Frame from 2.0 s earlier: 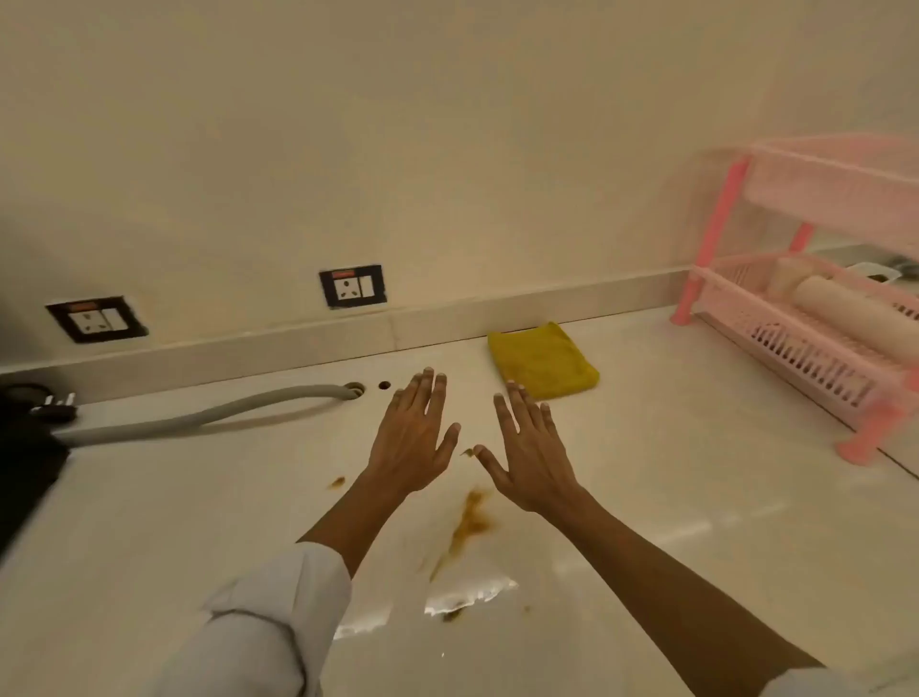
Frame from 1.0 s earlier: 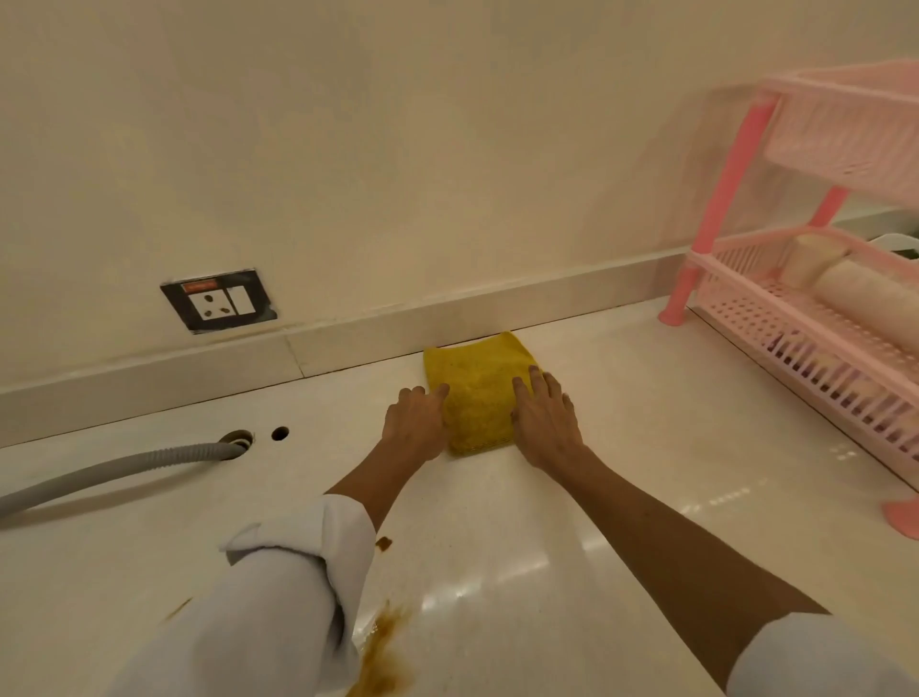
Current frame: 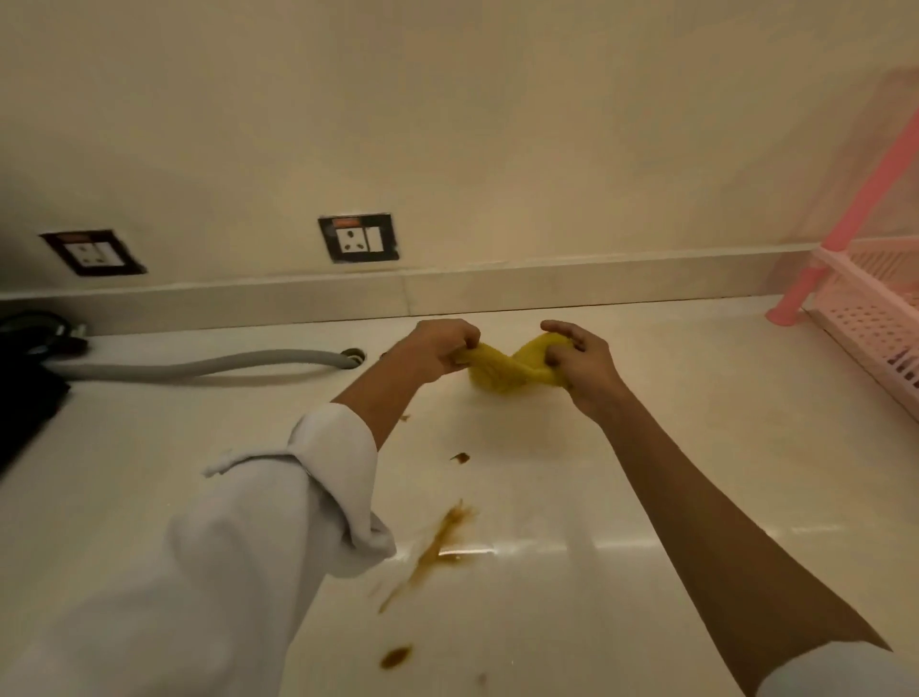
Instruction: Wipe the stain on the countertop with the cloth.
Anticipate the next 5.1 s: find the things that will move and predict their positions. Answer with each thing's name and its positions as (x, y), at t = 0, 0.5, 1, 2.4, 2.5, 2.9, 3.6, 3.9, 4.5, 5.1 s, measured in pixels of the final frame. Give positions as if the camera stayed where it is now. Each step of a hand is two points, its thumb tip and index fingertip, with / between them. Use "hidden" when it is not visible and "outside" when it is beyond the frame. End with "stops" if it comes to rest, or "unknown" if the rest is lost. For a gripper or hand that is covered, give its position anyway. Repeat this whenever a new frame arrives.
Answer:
yellow cloth: (513, 368) (396, 392) (408, 440) (352, 442) (318, 451) (202, 494) (74, 632) (114, 658) (158, 582) (193, 675)
left hand: (477, 347)/(476, 340) (352, 381)/(363, 379) (353, 454)/(339, 432) (95, 523)/(107, 487) (95, 522)/(107, 487) (82, 518)/(103, 487) (86, 521)/(93, 484) (91, 528)/(107, 490) (102, 533)/(104, 488) (103, 534)/(104, 490)
right hand: (551, 360)/(540, 330) (440, 375)/(422, 343) (458, 462)/(471, 435) (308, 446)/(353, 399) (268, 457)/(318, 405) (142, 507)/(213, 440) (2, 647)/(93, 548) (51, 668)/(140, 568) (83, 605)/(171, 510) (124, 693)/(215, 579)

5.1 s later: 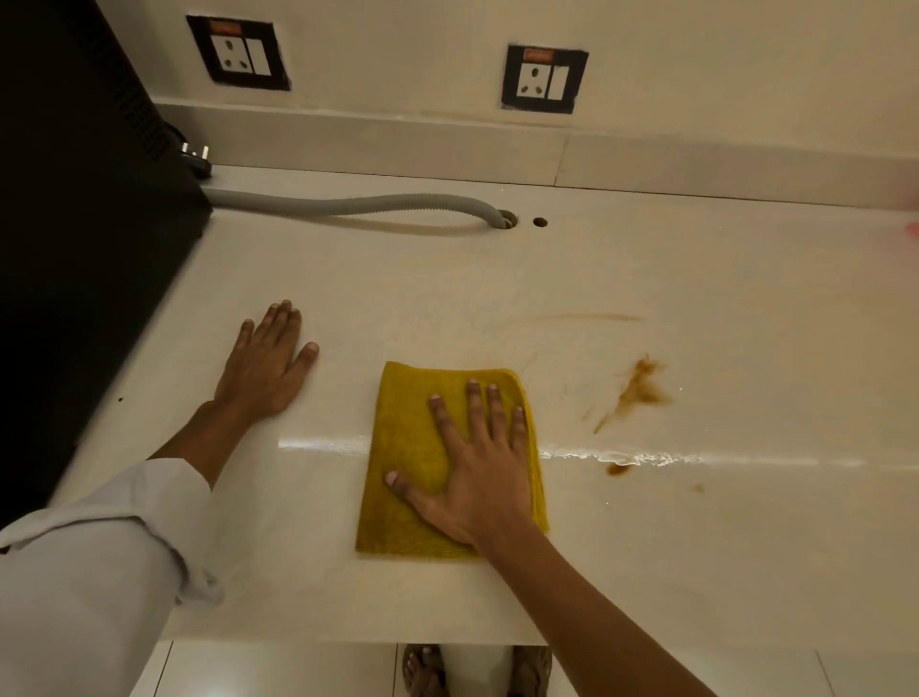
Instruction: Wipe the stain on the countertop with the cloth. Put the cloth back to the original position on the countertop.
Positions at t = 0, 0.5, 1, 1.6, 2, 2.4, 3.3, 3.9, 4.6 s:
yellow cloth: (452, 461) (626, 377) (537, 358) (641, 469) (694, 414) (661, 356) (651, 354) (753, 284) (735, 230)
left hand: (309, 346)/(290, 310) (311, 349)/(289, 310) (313, 345)/(292, 309) (348, 345)/(316, 324) (459, 320)/(425, 296) (626, 338)/(599, 316) (613, 349)/(609, 332) (718, 285)/(713, 245) (701, 235)/(690, 206)
right hand: (394, 469)/(444, 390) (581, 369)/(627, 328) (487, 357)/(529, 307) (586, 468)/(625, 397) (646, 407)/(683, 353) (620, 345)/(638, 303) (687, 354)/(699, 324) (795, 293)/(808, 265) (780, 229)/(782, 211)

